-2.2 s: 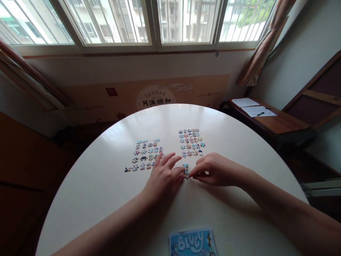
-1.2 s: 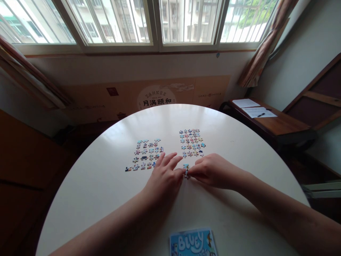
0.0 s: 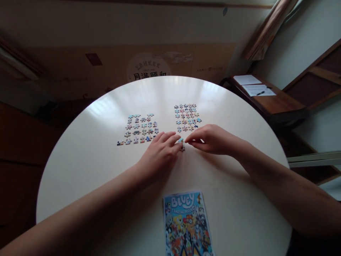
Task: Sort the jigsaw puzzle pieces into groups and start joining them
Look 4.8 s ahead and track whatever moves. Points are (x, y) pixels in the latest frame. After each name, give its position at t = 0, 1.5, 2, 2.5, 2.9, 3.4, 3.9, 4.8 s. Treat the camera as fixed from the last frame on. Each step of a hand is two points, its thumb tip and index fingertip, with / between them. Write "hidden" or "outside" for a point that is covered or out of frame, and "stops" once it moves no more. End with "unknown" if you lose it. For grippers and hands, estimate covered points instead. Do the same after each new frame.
left hand: (178, 151)/(183, 146) (184, 166)/(184, 145) (185, 172)/(185, 146) (186, 173)/(185, 147) (186, 173)/(185, 146) (163, 145)/(163, 143) (107, 121)/(109, 125) (116, 126)/(126, 125)
right hand: (192, 143)/(186, 145) (191, 144)/(184, 146) (192, 141)/(185, 143) (193, 141)/(187, 143) (192, 146)/(205, 148) (192, 150)/(206, 152) stops

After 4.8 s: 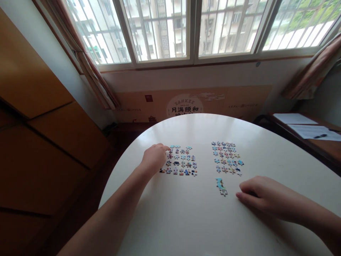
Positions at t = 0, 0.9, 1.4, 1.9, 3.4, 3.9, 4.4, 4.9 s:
white and dark patterned puzzle piece: (170, 151) hidden hidden hidden (224, 196) (240, 196) (227, 193) (225, 191)
left hand: (164, 152)/(170, 152) (163, 151)/(161, 154) (158, 152)/(160, 153) (157, 153)/(161, 149) (218, 189)/(222, 188) (219, 196)/(225, 192) stops
right hand: (236, 194)/(257, 203) (236, 194)/(256, 202) (237, 194)/(257, 202) (238, 194)/(257, 202) (234, 200)/(232, 203) (248, 199)/(244, 201) (235, 197)/(231, 199) (230, 196)/(227, 198)

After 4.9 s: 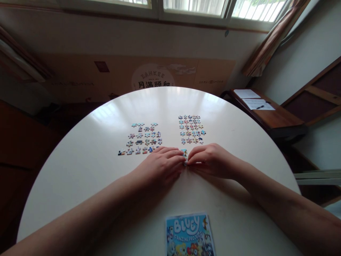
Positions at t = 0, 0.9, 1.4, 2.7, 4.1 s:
left hand: (180, 170)/(187, 165) (178, 170)/(186, 163) (182, 169)/(189, 165) (158, 147)/(160, 150) (110, 154)/(110, 155)
right hand: (190, 167)/(188, 169) (194, 161)/(190, 163) (195, 167)/(191, 167) (195, 169)/(189, 170) (195, 171)/(189, 172)

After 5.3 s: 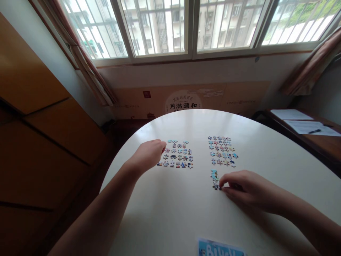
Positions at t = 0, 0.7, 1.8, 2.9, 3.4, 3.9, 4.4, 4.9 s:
left hand: (156, 152)/(159, 155) (163, 144)/(163, 148) (155, 150)/(160, 152) (178, 144)/(180, 144) (181, 142)/(180, 146) (185, 130)/(180, 138) (205, 151)/(200, 154) (194, 180)/(197, 186)

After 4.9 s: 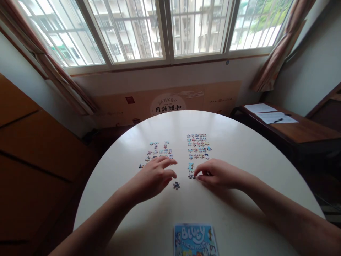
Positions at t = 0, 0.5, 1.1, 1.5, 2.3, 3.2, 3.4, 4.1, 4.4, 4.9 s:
dark blue multicolored puzzle piece: (176, 186) (179, 187) (179, 188) (180, 187) (186, 187) (193, 180) stops
left hand: (171, 178)/(175, 182) (179, 193)/(174, 189) (171, 180)/(179, 178) (176, 192)/(177, 189) (181, 187)/(186, 187) (189, 182)/(192, 180) (189, 180)/(192, 180) (189, 183)/(196, 176) stops

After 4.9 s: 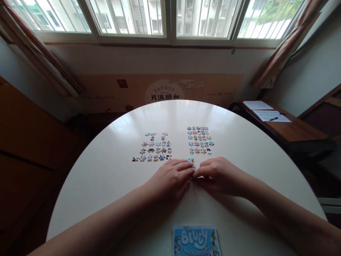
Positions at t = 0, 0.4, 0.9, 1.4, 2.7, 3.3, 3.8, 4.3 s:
left hand: (188, 182)/(197, 175) (188, 182)/(197, 175) (189, 181)/(196, 175) (190, 183)/(198, 177) (186, 176)/(200, 178) (173, 164)/(185, 162) (132, 137)/(139, 136) (149, 157)/(156, 154)
right hand: (198, 180)/(197, 183) (199, 182)/(195, 184) (204, 168)/(199, 169) (203, 171)/(192, 171) (205, 170)/(196, 169) (206, 164)/(199, 164) stops

